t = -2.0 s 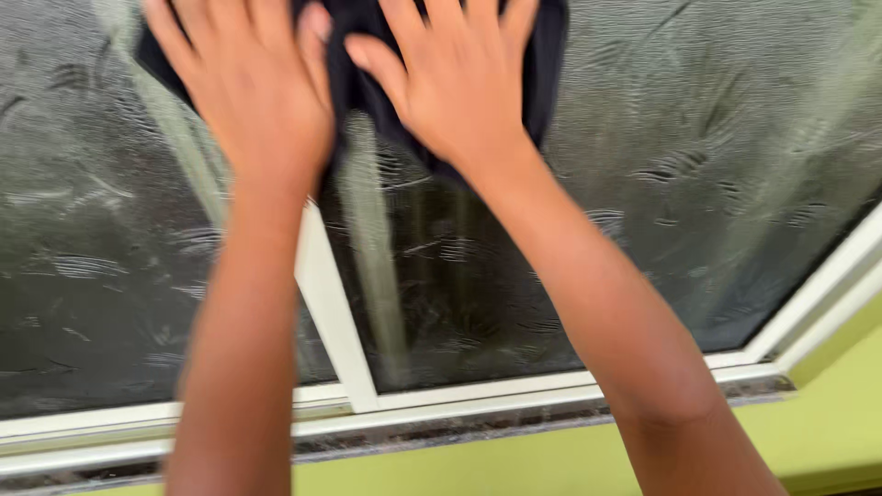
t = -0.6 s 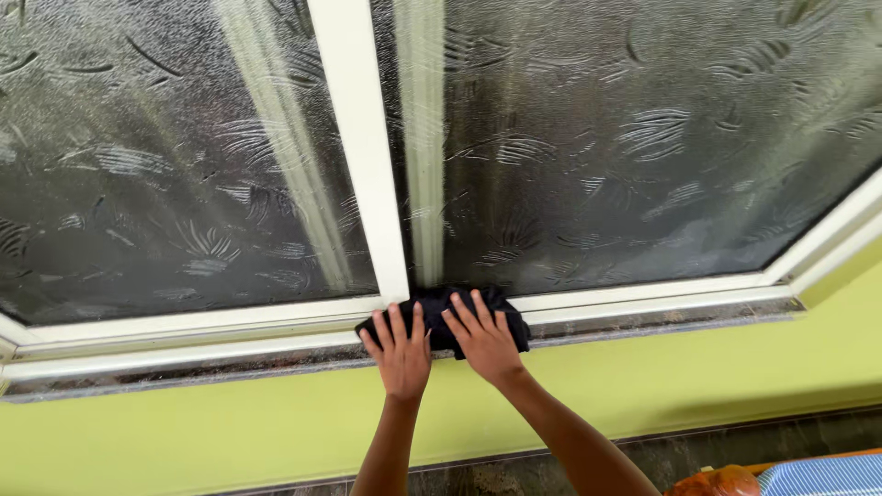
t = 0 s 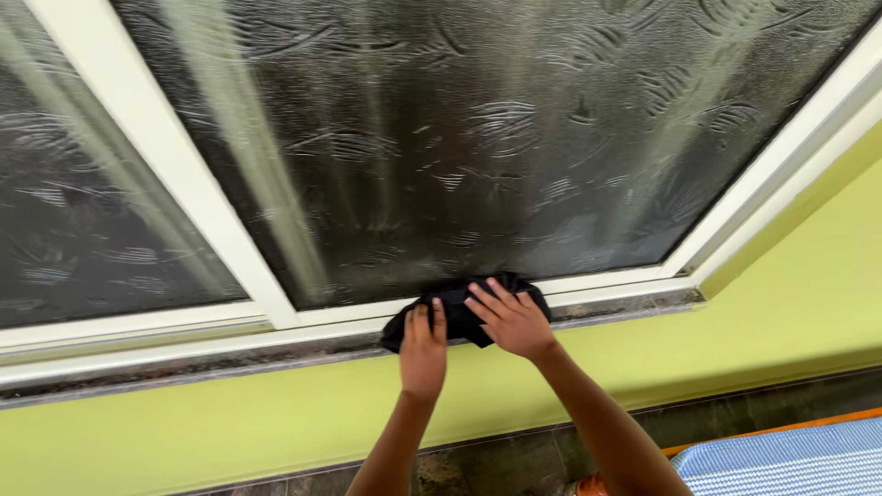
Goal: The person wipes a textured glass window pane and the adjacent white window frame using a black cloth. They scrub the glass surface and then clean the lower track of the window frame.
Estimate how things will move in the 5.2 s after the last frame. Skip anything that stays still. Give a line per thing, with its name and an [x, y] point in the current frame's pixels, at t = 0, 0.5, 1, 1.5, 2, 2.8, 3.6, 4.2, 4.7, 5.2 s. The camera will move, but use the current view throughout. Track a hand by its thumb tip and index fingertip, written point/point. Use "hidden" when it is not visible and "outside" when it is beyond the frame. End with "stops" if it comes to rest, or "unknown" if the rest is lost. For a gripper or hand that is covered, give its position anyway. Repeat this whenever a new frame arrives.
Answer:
black cloth: [464, 311] [627, 290] [524, 310] [341, 350] [380, 203] [569, 199] [589, 270] [364, 311] outside [187, 24]
left hand: [433, 331]/[435, 300] [596, 316]/[612, 284] [503, 322]/[512, 298] [325, 355]/[323, 322] [372, 233]/[355, 194] [525, 215]/[533, 182] [562, 281]/[597, 267] [338, 343]/[358, 312] outside [203, 72]/[113, 16]
right hand: [484, 327]/[471, 300] [638, 306]/[637, 282] [533, 324]/[536, 300] [362, 346]/[348, 326] [402, 212]/[381, 179] [589, 186]/[577, 165] [594, 275]/[620, 255] [386, 314]/[372, 294] unknown

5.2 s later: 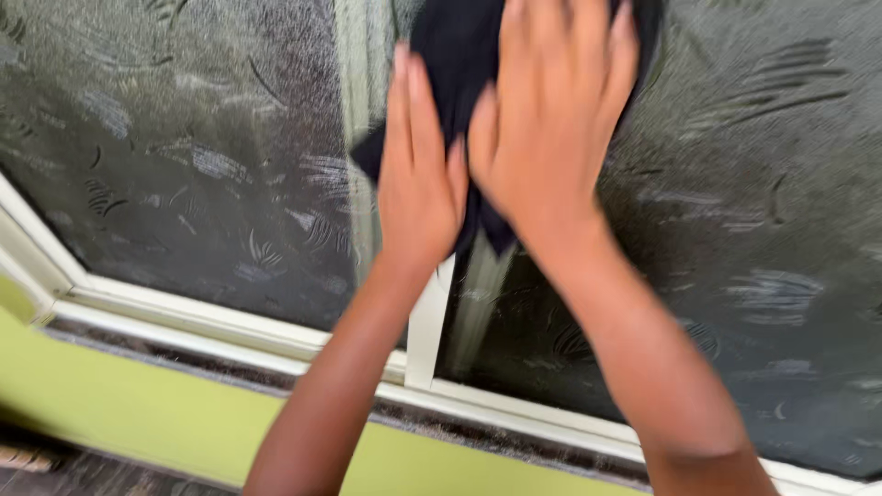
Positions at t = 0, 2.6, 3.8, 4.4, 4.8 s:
black cloth: [475, 96] outside outside outside [874, 468]
left hand: [455, 137]/[413, 75] outside unknown
right hand: [495, 93]/[526, 7] outside outside outside outside

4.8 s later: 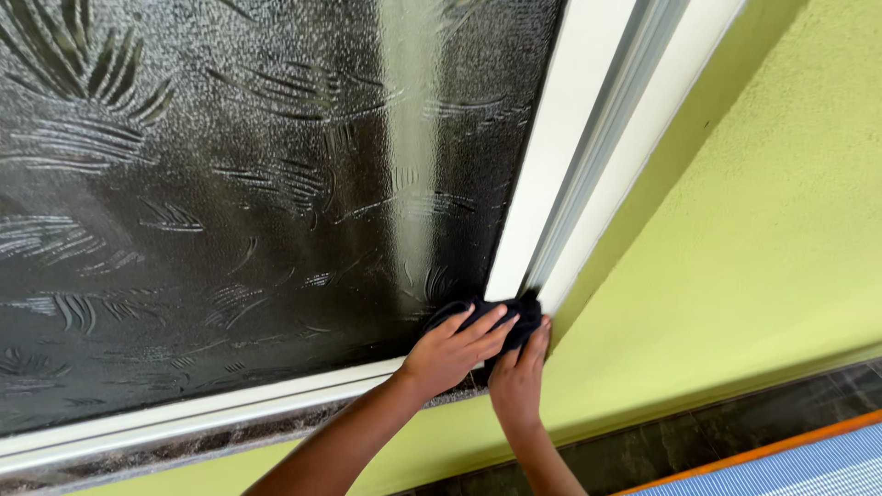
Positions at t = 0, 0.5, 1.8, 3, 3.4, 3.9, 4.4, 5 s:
black cloth: [489, 324] [450, 358] [97, 361] outside outside outside [272, 307] [130, 340]
white-framed textured glass sliding window pane: [255, 186] [255, 186] [255, 186] [190, 227] [179, 211] outside outside outside
left hand: [481, 352]/[501, 328] [410, 384]/[429, 366] [45, 403]/[52, 372] outside outside outside [252, 300]/[260, 270] [100, 332]/[106, 303]
right hand: [509, 348]/[523, 321] [466, 377]/[478, 343] [166, 389]/[128, 343] outside outside [47, 379]/outside [316, 306]/[315, 270] [160, 341]/[157, 296]

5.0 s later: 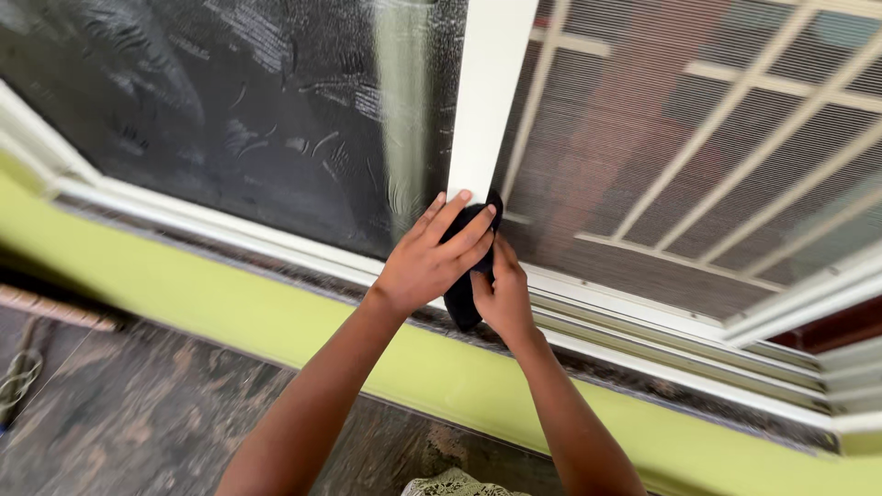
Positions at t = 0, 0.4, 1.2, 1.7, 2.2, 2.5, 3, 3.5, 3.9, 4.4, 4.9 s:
black cloth: [471, 262] [466, 259] [511, 328] [526, 321] [531, 320] [535, 311] [544, 307] [527, 303] [541, 309] [599, 326] [544, 315]
white-framed textured glass sliding window pane: [269, 110] [245, 120] [246, 129] stops
left hand: [471, 250]/[489, 227] [440, 248]/[450, 224] [415, 311]/[427, 287] [452, 328]/[450, 281] [442, 303]/[432, 264] [462, 296]/[456, 265] [466, 283]/[460, 267] [444, 282]/[445, 279] [477, 291]/[472, 280] [524, 298]/[525, 284] [434, 269]/[434, 259]
right hand: [474, 267]/[488, 227] [485, 244]/[485, 213] [537, 299]/[528, 274] [454, 293]/[447, 274] [459, 302]/[456, 300] [480, 300]/[479, 290] [496, 302]/[477, 281] [440, 290]/[446, 255] [476, 301]/[490, 289] [563, 312]/[550, 296] [462, 271]/[452, 262]

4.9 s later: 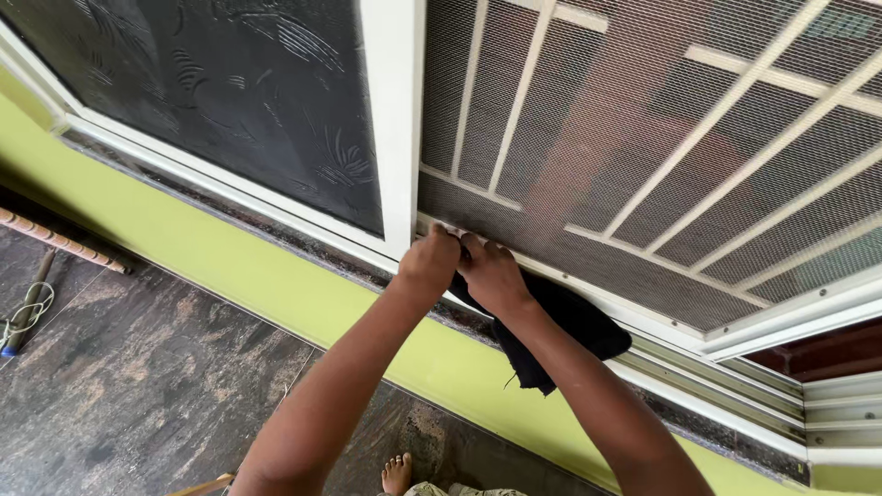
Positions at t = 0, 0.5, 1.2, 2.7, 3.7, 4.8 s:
black cloth: [554, 324] [556, 322] [554, 313] [569, 342] [539, 338] [543, 349]
left hand: [444, 260]/[445, 249] [463, 285]/[452, 263] [456, 276]/[459, 244] [470, 300]/[463, 276] [435, 282]/[435, 266] [447, 304]/[453, 283]
right hand: [473, 267]/[464, 256] [471, 280]/[467, 230] [474, 274]/[469, 252] [507, 306]/[499, 282] [467, 285]/[465, 266] [484, 291]/[472, 276]

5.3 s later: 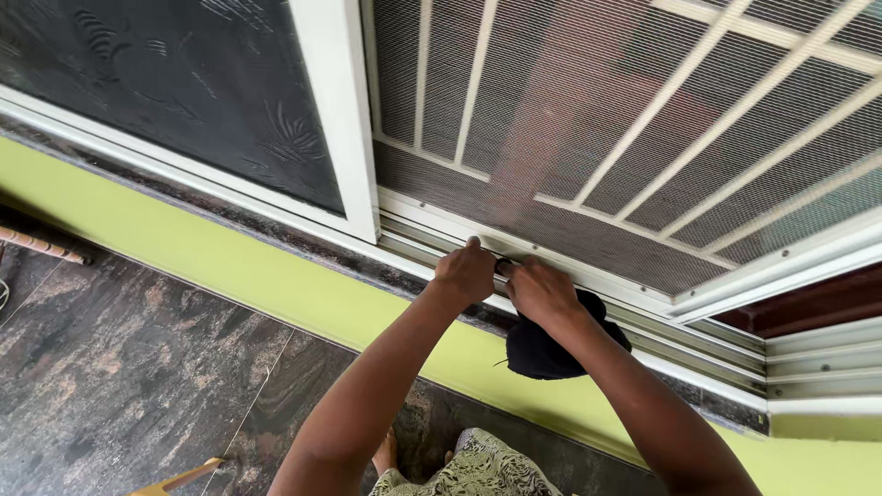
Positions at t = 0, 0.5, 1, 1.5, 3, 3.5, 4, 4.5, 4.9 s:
black cloth: [562, 335] [615, 367] [667, 381] [682, 397] [439, 324] [431, 305] [418, 310] [424, 314] [429, 325]
left hand: [479, 278]/[483, 272] [547, 312]/[552, 302] [570, 312]/[583, 304] [592, 338]/[594, 326] [375, 252]/[401, 219] [342, 264]/[351, 239] [356, 277]/[368, 259] [369, 272]/[366, 261] [350, 282]/[366, 265]
right hand: [511, 284]/[499, 268] [582, 314]/[570, 296] [614, 335]/[602, 311] [642, 354]/[627, 325] [443, 256]/[426, 234] [452, 254]/[432, 226] [398, 263]/[388, 240] [384, 256]/[382, 249] [393, 266]/[378, 257]

